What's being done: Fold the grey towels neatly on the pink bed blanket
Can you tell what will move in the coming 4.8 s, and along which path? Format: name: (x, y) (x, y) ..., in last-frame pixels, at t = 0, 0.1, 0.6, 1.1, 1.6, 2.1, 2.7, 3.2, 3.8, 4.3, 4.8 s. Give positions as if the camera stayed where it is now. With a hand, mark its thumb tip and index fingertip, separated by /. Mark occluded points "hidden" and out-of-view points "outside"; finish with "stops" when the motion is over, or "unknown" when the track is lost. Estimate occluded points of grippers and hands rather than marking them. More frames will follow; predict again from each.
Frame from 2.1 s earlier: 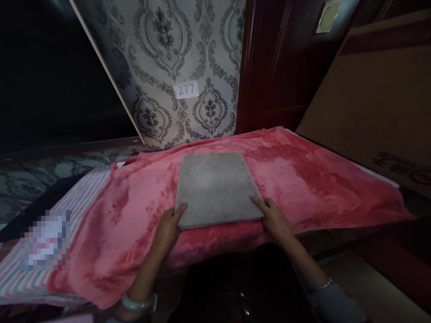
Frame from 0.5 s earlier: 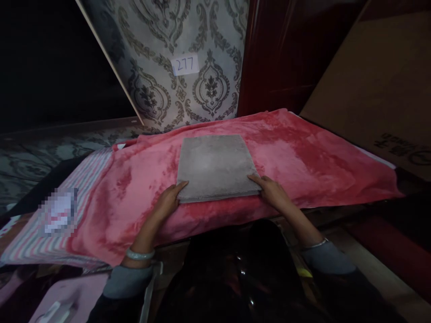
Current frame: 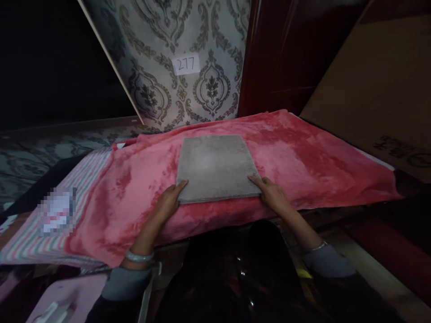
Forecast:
left hand: (174, 198)/(187, 181) (174, 197)/(187, 182) (174, 198)/(185, 181) (174, 200)/(184, 181) (174, 201)/(184, 183) (187, 173)/(192, 164) (203, 172)/(206, 164) (220, 160)/(219, 149) (214, 145)/(212, 138) (214, 145)/(212, 139) (190, 145)/(186, 140)
right hand: (265, 191)/(249, 176) (265, 191)/(249, 177) (266, 191)/(249, 177) (265, 195)/(250, 178) (264, 194)/(248, 179) (236, 176)/(231, 165) (219, 192)/(211, 180) (218, 193)/(211, 179) (225, 179)/(216, 168) (220, 149)/(221, 143) (220, 148)/(221, 142)

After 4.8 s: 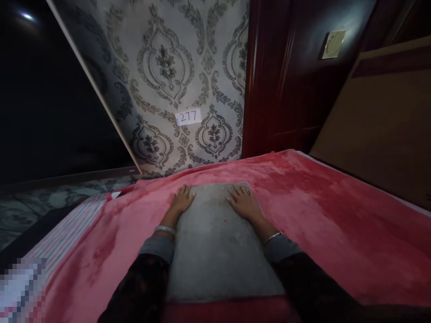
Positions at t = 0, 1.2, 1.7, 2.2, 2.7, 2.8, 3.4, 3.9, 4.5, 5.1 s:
left hand: (193, 193)/(189, 186) (192, 238)/(192, 220) (203, 270)/(202, 243) (187, 276)/(188, 253) (226, 303)/(227, 269) (224, 306)/(226, 272) (211, 299)/(218, 283) (211, 299)/(217, 292) (199, 291)/(206, 293) (229, 213)/(226, 199)
right hand: (228, 198)/(229, 189) (258, 233)/(256, 216) (247, 266)/(240, 242) (283, 283)/(273, 255) (243, 299)/(233, 265) (246, 301)/(236, 268) (248, 298)/(236, 280) (241, 295)/(232, 292) (222, 296)/(208, 276) (228, 313)/(210, 288)

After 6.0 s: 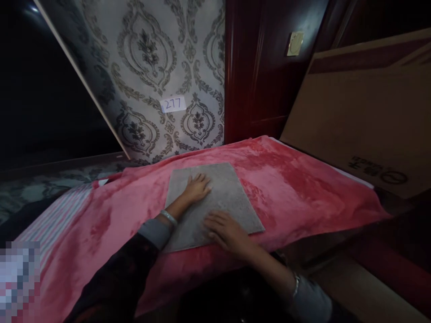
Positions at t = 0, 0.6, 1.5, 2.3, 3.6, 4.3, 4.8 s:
grey towel: (207, 203) (207, 203) (207, 203) (207, 203) (203, 210) (198, 221) (193, 220)
left hand: (210, 187)/(210, 179) (206, 192)/(207, 183) (186, 246)/(189, 228) (204, 236)/(213, 227) (194, 244)/(206, 235) (179, 263)/(193, 252) (187, 266)/(194, 254)
right hand: (207, 235)/(198, 225) (206, 261)/(198, 240) (260, 223)/(259, 207) (254, 228)/(251, 212) (254, 219)/(249, 210) (212, 179)/(208, 171) (200, 180)/(201, 179)

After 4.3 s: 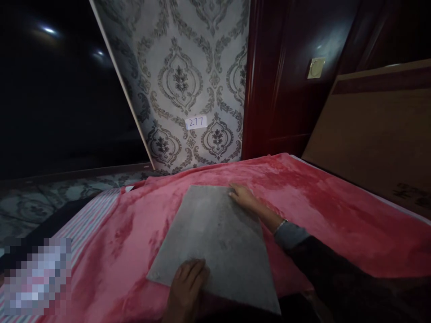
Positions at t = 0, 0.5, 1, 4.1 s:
grey towel: (215, 238) (210, 236) (219, 227) hidden
left hand: (196, 280)/(210, 271) (203, 286)/(210, 274) (196, 269)/(208, 260) unknown
right hand: (230, 194)/(226, 185) (217, 193)/(219, 193) (226, 177)/(227, 174) unknown

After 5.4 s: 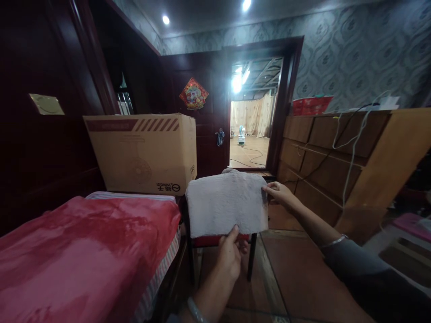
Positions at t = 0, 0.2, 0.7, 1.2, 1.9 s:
left hand: (240, 223)/(236, 230) (242, 221)/(238, 230) (243, 225)/(237, 234) (242, 236)/(238, 243) (232, 201)/(228, 177)
right hand: (259, 187)/(263, 190) (258, 183)/(262, 187) (263, 189)/(263, 190) (265, 186)/(267, 187) (230, 194)/(228, 174)

